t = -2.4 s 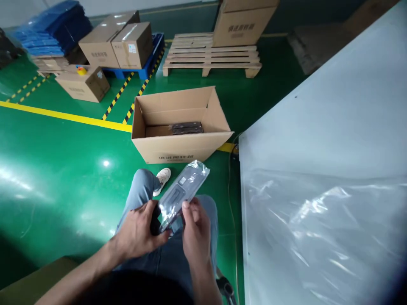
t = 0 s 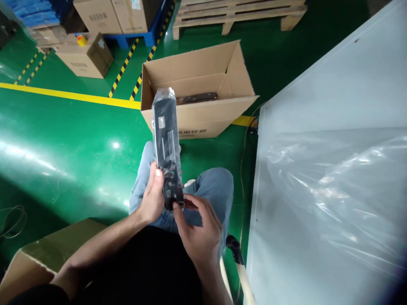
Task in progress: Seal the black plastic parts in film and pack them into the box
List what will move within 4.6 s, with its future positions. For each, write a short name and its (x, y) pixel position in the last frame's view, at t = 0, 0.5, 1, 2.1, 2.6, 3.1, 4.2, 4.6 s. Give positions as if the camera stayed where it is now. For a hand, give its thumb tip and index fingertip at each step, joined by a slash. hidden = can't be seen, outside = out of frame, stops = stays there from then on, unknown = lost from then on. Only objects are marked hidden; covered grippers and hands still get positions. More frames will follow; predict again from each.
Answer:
long black plastic part: (168, 152) (163, 153) (157, 154) hidden (178, 183) (184, 199) (178, 190) (177, 183)
clear plastic film bag: (168, 148) (165, 151) (159, 156) hidden (184, 185) (191, 205) (185, 198) (184, 189)
right hand: (178, 201)/(182, 195) (194, 193)/(192, 192) (182, 201)/(181, 195) (190, 196)/(196, 182) (205, 184)/(201, 187) (218, 172)/(212, 176) (210, 186)/(207, 176) (194, 193)/(187, 182)

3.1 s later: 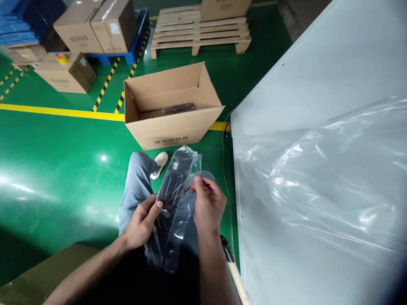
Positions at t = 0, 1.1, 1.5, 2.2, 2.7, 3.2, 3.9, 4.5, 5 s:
long black plastic part: (169, 203) (162, 196) (162, 189) (153, 186) (155, 205) (159, 202) (157, 198) (155, 176) (143, 179)
clear plastic film bag: (175, 208) (169, 202) (168, 194) (166, 202) (166, 216) (165, 220) (180, 214) (150, 182) (149, 179)
left hand: (163, 199)/(169, 204) (156, 192)/(163, 197) (167, 189)/(160, 178) (148, 177)/(165, 186) (169, 198)/(164, 193) (166, 198)/(160, 190) (162, 192)/(161, 192) (156, 170)/(150, 173) (143, 168)/(140, 172)
right hand: (195, 174)/(192, 179) (189, 188)/(188, 179) (177, 196)/(171, 186) (187, 192)/(179, 184) (178, 208)/(173, 192) (182, 186)/(192, 172) (213, 173)/(210, 180) (148, 209)/(152, 199) (140, 216)/(133, 210)

